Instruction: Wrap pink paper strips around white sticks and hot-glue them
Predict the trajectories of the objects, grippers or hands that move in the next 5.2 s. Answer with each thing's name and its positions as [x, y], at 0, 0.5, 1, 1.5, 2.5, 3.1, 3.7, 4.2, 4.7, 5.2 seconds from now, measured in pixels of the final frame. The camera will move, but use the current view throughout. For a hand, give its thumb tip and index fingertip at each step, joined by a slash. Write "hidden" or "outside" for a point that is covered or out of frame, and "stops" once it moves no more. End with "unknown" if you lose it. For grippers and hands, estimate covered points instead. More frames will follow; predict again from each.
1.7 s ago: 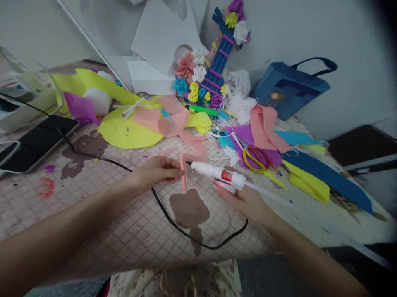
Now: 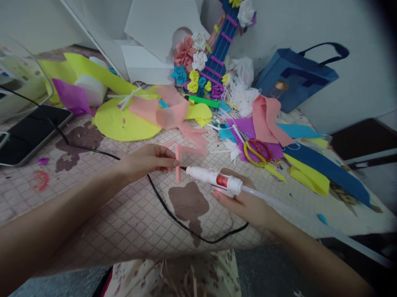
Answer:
pink paper-wrapped stick: [178, 163] [177, 161] [178, 165] [177, 165] [185, 165] [187, 161] [186, 159] [184, 156] [184, 159] [185, 162]
white corded hot glue gun: [220, 181] [216, 191] [219, 177] [220, 183] [236, 149] stops
left hand: [180, 165]/[177, 165] [179, 164]/[175, 163] [180, 168]/[178, 168] [179, 167]/[177, 166] [188, 166]/[183, 166] [187, 161]/[188, 161] [185, 160]/[185, 160] [184, 156]/[181, 156] [185, 159]/[183, 159] [188, 162]/[186, 163]
right hand: [215, 192]/[223, 197] [213, 201]/[220, 204] [214, 188]/[219, 191] [213, 195]/[220, 198] [235, 160]/[240, 149] [191, 187]/[185, 152] [184, 189]/[184, 153] [186, 188]/[187, 153] [196, 178]/[193, 151] [194, 182]/[187, 154]

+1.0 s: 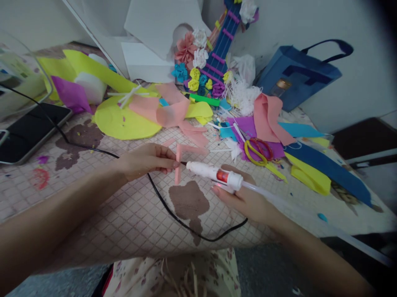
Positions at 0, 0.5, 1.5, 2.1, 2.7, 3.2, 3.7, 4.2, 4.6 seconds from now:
pink paper-wrapped stick: [178, 163] [178, 163] [185, 164] [187, 159] [186, 158] [184, 155] [184, 157] [186, 160] [188, 163]
white corded hot glue gun: [220, 176] [220, 182] [237, 148] stops
left hand: [180, 167]/[178, 167] [179, 166]/[177, 165] [188, 164]/[183, 165] [187, 160]/[188, 160] [186, 159]/[185, 158] [184, 155]/[181, 154] [186, 158]/[183, 157] [188, 160]/[187, 162] [192, 167]/[190, 168]
right hand: [215, 187]/[220, 190] [214, 194]/[221, 197] [235, 159]/[240, 148] [192, 186]/[186, 150] [184, 188]/[185, 151] [186, 187]/[187, 152] [197, 177]/[194, 149] [195, 181]/[187, 153] [190, 183]/[186, 151]

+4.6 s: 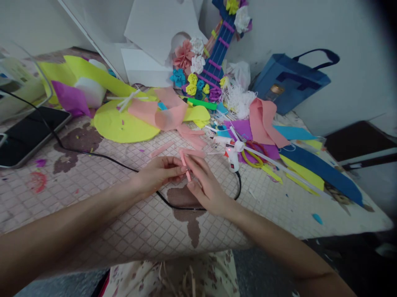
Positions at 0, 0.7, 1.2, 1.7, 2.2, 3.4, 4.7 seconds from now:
pink paper-wrapped stick: [185, 166] [187, 179] [188, 192] [188, 186] [188, 178] [189, 187] [192, 168]
left hand: [189, 169]/[188, 170] [190, 180]/[189, 179] [191, 193]/[191, 191] [191, 187]/[192, 185] [191, 179]/[191, 177] [192, 189]/[194, 186] [172, 143]/[162, 159]
right hand: [188, 185]/[184, 154] [209, 158]/[205, 174] [192, 176]/[193, 179] [188, 178]/[186, 169] [185, 192]/[185, 165] [188, 181]/[190, 177] [195, 158]/[200, 163]

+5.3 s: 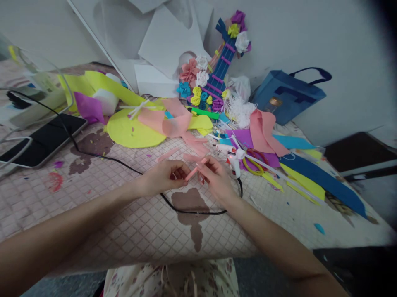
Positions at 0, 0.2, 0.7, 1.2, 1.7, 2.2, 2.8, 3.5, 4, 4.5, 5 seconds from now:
pink paper-wrapped stick: [195, 170] [197, 169] [194, 170] [195, 170] [195, 168] [194, 169] [189, 174] [196, 170] [194, 173] [192, 146] [183, 141]
left hand: [188, 184]/[188, 181] [194, 182]/[195, 178] [191, 176]/[191, 174] [192, 175]/[190, 177] [183, 179]/[184, 176] [191, 176]/[188, 175] [192, 175]/[192, 179] [192, 183]/[195, 184] [192, 177]/[197, 182] [197, 151]/[198, 154] [187, 147]/[187, 149]
right hand: [198, 164]/[202, 168] [198, 164]/[201, 169] [194, 171]/[195, 170] [197, 168]/[199, 167] [202, 164]/[203, 164] [207, 162]/[199, 160] [203, 166]/[196, 165] [202, 163]/[204, 167] [201, 164]/[203, 168] [179, 182]/[180, 182] [206, 160]/[206, 173]

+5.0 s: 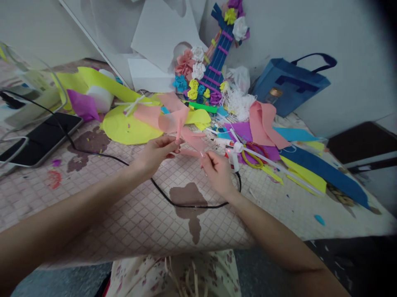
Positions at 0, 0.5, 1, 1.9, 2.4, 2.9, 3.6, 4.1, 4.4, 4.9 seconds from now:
pink paper-wrapped stick: [178, 135] [161, 110] [155, 86] [150, 95] [178, 136] [190, 164] [190, 166] [184, 161] stops
left hand: [182, 142]/[183, 144] [166, 115]/[165, 122] [161, 92]/[163, 102] [156, 104]/[157, 108] [182, 139]/[179, 145] [193, 172]/[190, 175] [191, 173]/[189, 174] [187, 166]/[185, 169] stops
right hand: [202, 155]/[203, 168] [194, 164]/[193, 166] [199, 161]/[197, 162] [205, 147]/[196, 146] [203, 186]/[204, 186] [196, 203]/[202, 208] [202, 205]/[203, 208] unknown

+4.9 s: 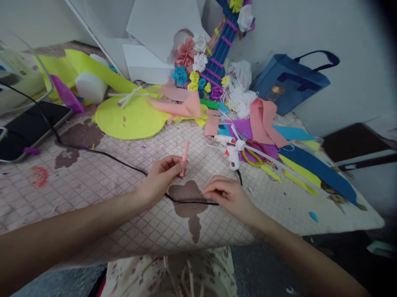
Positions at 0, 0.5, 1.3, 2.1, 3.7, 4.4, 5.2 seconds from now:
pink paper-wrapped stick: [185, 158] [184, 157] [182, 157] [184, 157] [187, 155] [195, 160] [192, 167]
left hand: [187, 163]/[186, 166] [187, 164]/[186, 167] [186, 162]/[184, 168] [185, 162]/[184, 167] [192, 159]/[189, 163] [194, 163]/[196, 171] [195, 168]/[194, 172]
right hand: [205, 192]/[204, 197] [203, 193]/[202, 199] [177, 198]/[179, 202] [228, 169]/[221, 177] [251, 169]/[254, 175] [198, 151]/[198, 160] [196, 158]/[197, 164]

